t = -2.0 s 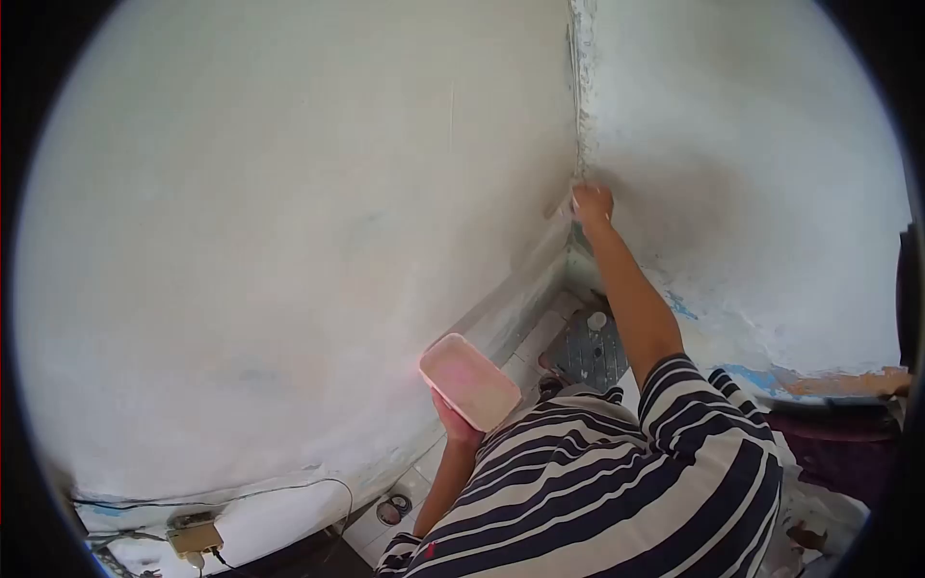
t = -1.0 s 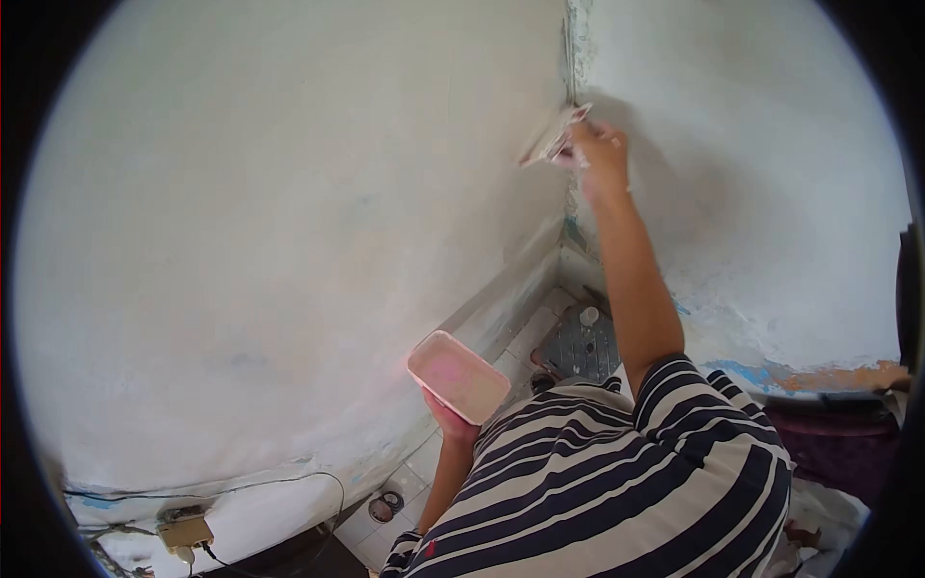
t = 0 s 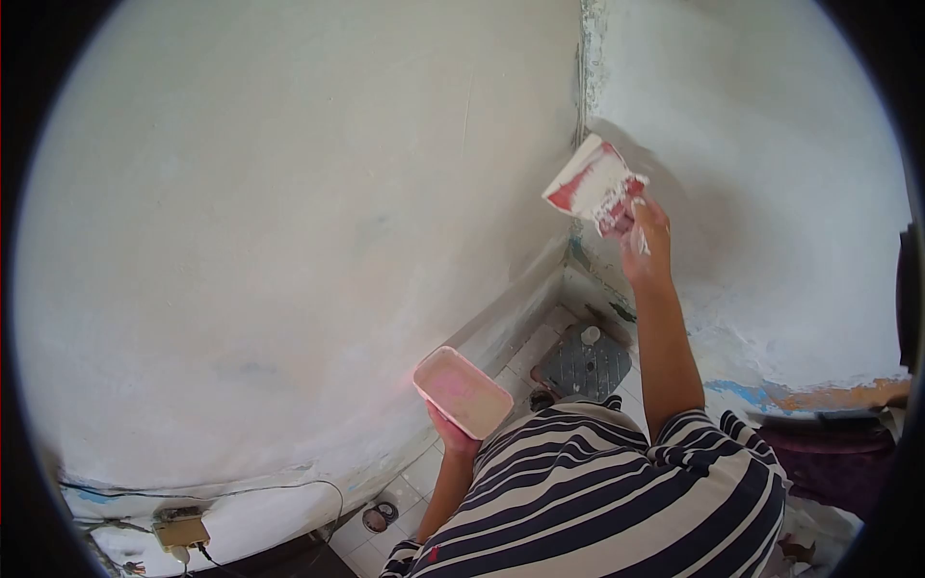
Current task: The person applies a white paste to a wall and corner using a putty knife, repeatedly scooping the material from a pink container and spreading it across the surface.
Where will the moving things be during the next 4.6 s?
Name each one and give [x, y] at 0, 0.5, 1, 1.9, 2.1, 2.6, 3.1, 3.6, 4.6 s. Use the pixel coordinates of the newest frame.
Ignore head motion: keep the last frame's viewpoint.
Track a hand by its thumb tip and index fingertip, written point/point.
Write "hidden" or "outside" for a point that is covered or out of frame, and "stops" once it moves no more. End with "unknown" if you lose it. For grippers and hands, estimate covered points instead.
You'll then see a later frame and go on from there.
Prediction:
pink plastic container: [461, 386] [457, 381] [412, 404] [389, 468] [412, 459] [444, 461] [472, 406] [493, 394] [485, 376]
red putty knife: [596, 185] [523, 343] [395, 502] [420, 533] [422, 527] [481, 462] [527, 368] outside outside
right hand: [629, 202]/[615, 183] [556, 346]/[546, 321] [437, 528]/[405, 519] [423, 525]/[405, 503] [417, 518]/[405, 502] [493, 451]/[479, 429] [553, 374]/[533, 344] [637, 9]/outside [541, 20]/outside

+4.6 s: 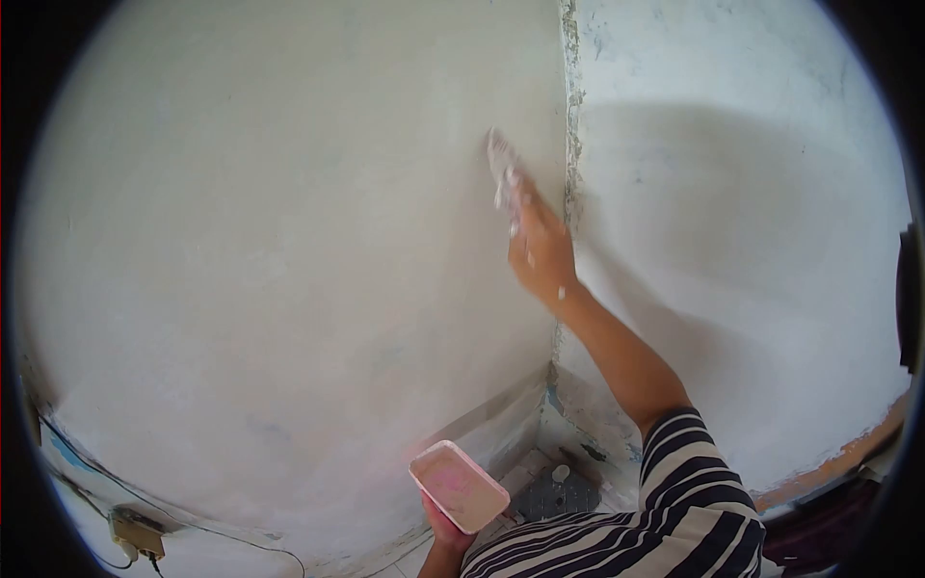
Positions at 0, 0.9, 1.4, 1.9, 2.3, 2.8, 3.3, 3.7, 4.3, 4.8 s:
pink plastic container: [458, 487] [460, 486] [458, 491] [469, 495] hidden hidden hidden [458, 516] [448, 524] [455, 500]
red putty knife: [503, 168] [548, 130] [508, 277] [493, 420] [497, 378] [547, 430] [519, 377] [550, 407] [547, 430] [483, 511]
left hand: [424, 484]/[452, 466] [420, 490]/[448, 469] [419, 492]/[446, 471] [434, 502]/[457, 478] unknown
right hand: [532, 218]/[526, 171] [559, 177]/[559, 132] [520, 323]/[515, 285] [521, 431]/[502, 417] [507, 395]/[494, 384] [547, 440]/[544, 429] [512, 377]/[511, 373] [552, 402]/[553, 398] [555, 435]/[550, 422] [503, 517]/[504, 502]

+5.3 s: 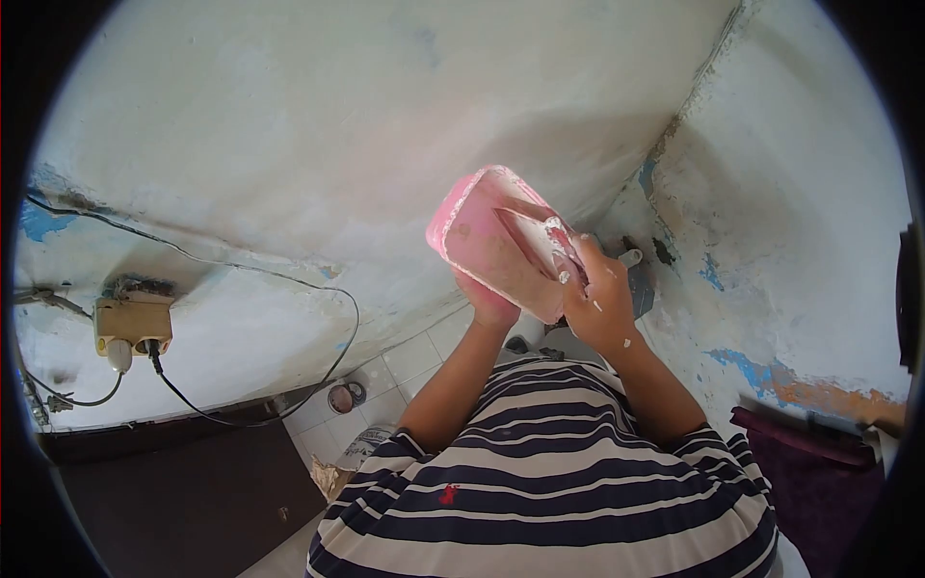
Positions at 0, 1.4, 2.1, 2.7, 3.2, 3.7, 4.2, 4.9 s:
pink plastic container: [494, 241] [504, 256] [507, 260] [493, 258] [498, 260] stops
red putty knife: [541, 243] [530, 276] [527, 282] [486, 284] [491, 291] [499, 278] [508, 272] [516, 273]
left hand: [450, 259]/[480, 222] [454, 275]/[483, 238] [450, 276]/[486, 240] [438, 278]/[467, 238] [441, 274]/[474, 236] unknown
right hand: [566, 263]/[564, 242] [560, 295]/[560, 278] [553, 294]/[553, 281] [517, 295]/[516, 285] [524, 303]/[520, 286] [526, 304]/[524, 289] [535, 285]/[535, 276] [552, 289]/[551, 283]

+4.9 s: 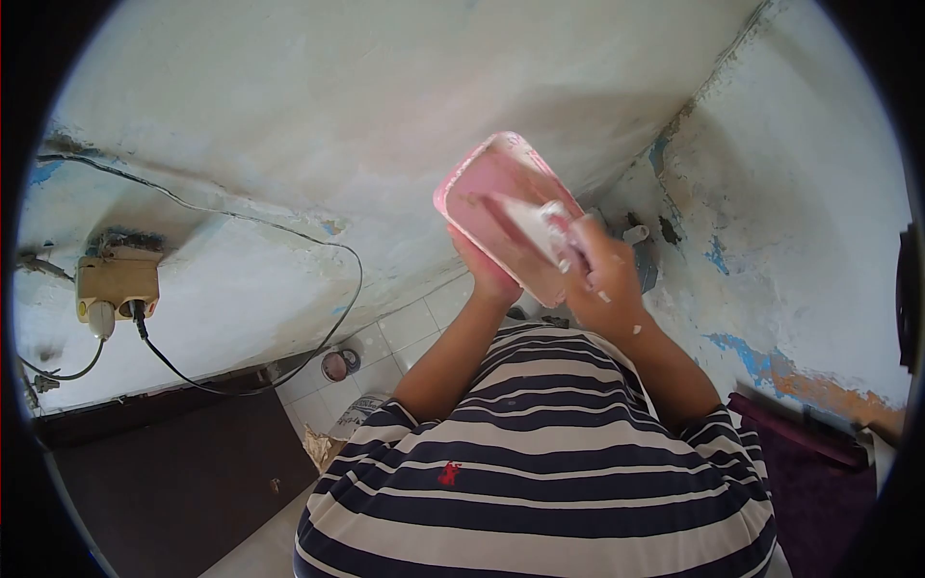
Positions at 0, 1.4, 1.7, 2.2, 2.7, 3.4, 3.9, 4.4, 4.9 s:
pink plastic container: [507, 214] [510, 207] [520, 215] [516, 223] [565, 222] [598, 233] [601, 220] stops
red putty knife: [530, 227] [534, 209] [547, 209] [533, 240] [587, 214] [621, 228] [610, 237] [622, 242] [623, 236]
left hand: [442, 228]/[488, 185] [443, 232]/[487, 183] [452, 232]/[499, 184] [453, 234]/[494, 193] [509, 204]/[561, 180] [563, 223]/[598, 198] [551, 224]/[592, 198] [556, 218]/[606, 192] [555, 216]/[594, 194]
right hand: [568, 248]/[569, 241] [566, 245]/[553, 227] [584, 241]/[572, 221] [561, 260]/[563, 247] [616, 244]/[617, 220] [640, 240]/[637, 221] [626, 253]/[630, 239] [642, 253]/[643, 236] [634, 252]/[636, 237]

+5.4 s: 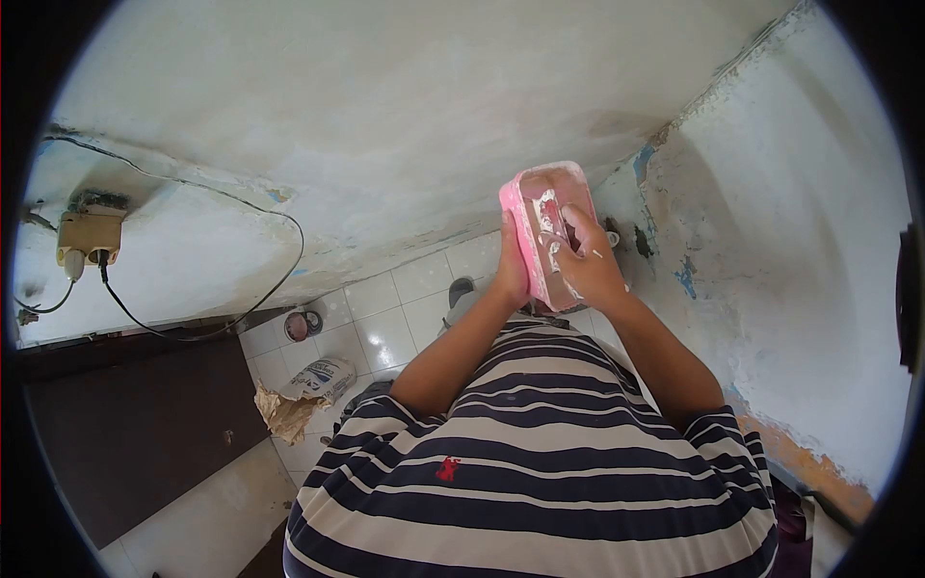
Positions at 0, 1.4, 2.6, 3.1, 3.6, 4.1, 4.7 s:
pink plastic container: [549, 234] [538, 228] [509, 209] [489, 190] [499, 183] [505, 173] [478, 200]
red putty knife: [551, 227] [545, 229] [560, 198] [535, 202] [593, 183] [646, 189] [613, 168]
left hand: [498, 213]/[549, 205] [478, 209]/[544, 191] [454, 199]/[511, 178] [439, 175]/[488, 166] [457, 161]/[515, 163] [473, 161]/[523, 157] [462, 189]/[495, 192]
right hand: [550, 240]/[552, 231] [562, 251]/[563, 238] [581, 207]/[577, 192] [550, 208]/[561, 195] [624, 204]/[608, 184] [658, 198]/[656, 190] [619, 168]/[621, 166]

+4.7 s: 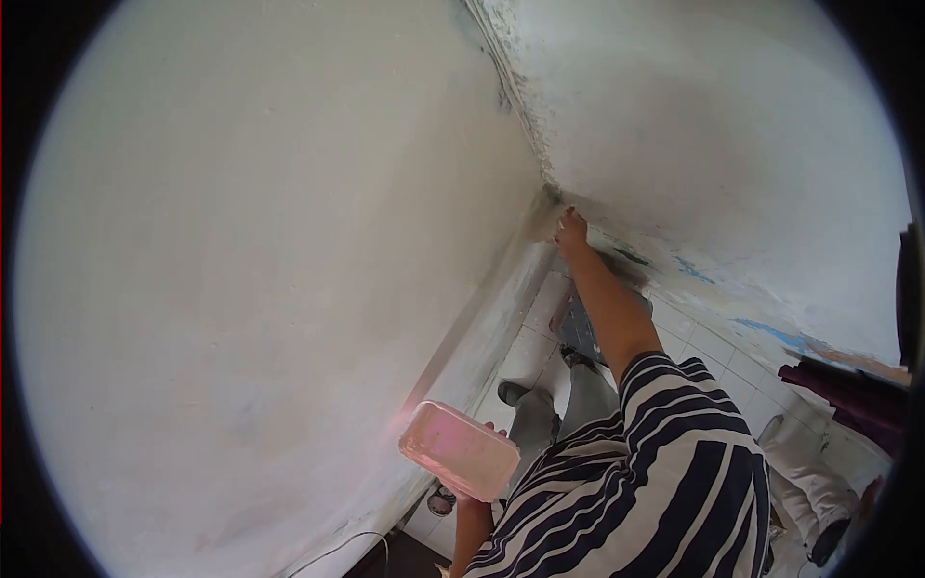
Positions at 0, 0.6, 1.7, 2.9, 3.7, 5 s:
red putty knife: [554, 220] [551, 212] [532, 181] [563, 191] [546, 189] [577, 86]
left hand: [441, 458]/[467, 425] [442, 459]/[473, 427] [438, 470]/[472, 435] [435, 472]/[465, 434] [434, 456]/[465, 424] [427, 471]/[455, 447]
right hand: [558, 215]/[558, 208] [549, 219]/[550, 206] [527, 191]/[530, 188] [583, 174]/[578, 170] [565, 169]/[568, 170] [562, 21]/[573, 33]

